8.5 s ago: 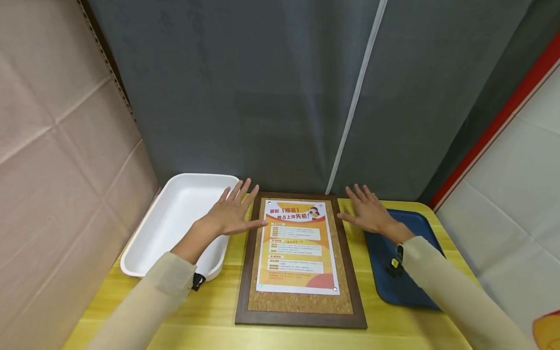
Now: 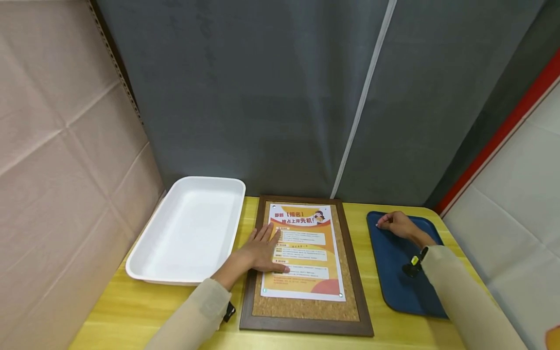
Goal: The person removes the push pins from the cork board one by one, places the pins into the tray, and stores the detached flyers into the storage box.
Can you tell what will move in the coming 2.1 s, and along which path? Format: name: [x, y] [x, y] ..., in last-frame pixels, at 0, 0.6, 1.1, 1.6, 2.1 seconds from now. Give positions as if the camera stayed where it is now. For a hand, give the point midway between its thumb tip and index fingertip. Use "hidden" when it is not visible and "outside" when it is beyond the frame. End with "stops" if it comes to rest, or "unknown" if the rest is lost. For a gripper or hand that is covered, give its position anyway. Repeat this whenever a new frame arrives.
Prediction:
right hand: [380, 228] [381, 228] [378, 218] [367, 214] [352, 212]

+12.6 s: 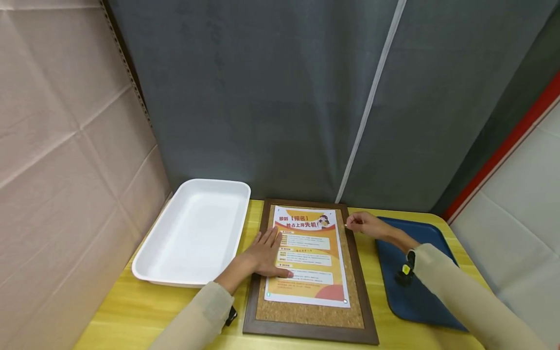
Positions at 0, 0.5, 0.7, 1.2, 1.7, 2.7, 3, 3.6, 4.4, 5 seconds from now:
small push pin: [346, 226] [357, 228] [361, 228] [369, 228] [381, 232] stops
right hand: [349, 228] [361, 230] [365, 230] [373, 230] [383, 232] [388, 235] [388, 235] [389, 235] [388, 233] [374, 236]

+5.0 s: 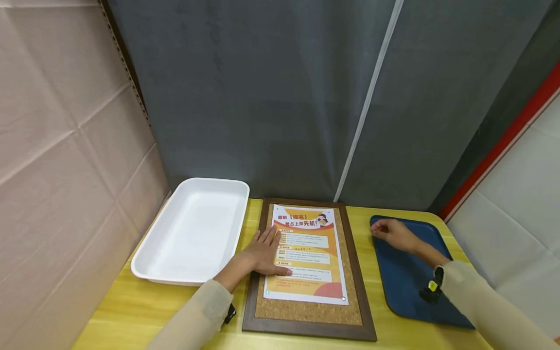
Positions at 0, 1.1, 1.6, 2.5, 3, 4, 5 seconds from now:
right hand: [372, 234] [350, 264] [346, 284] [346, 300] [345, 303] stops

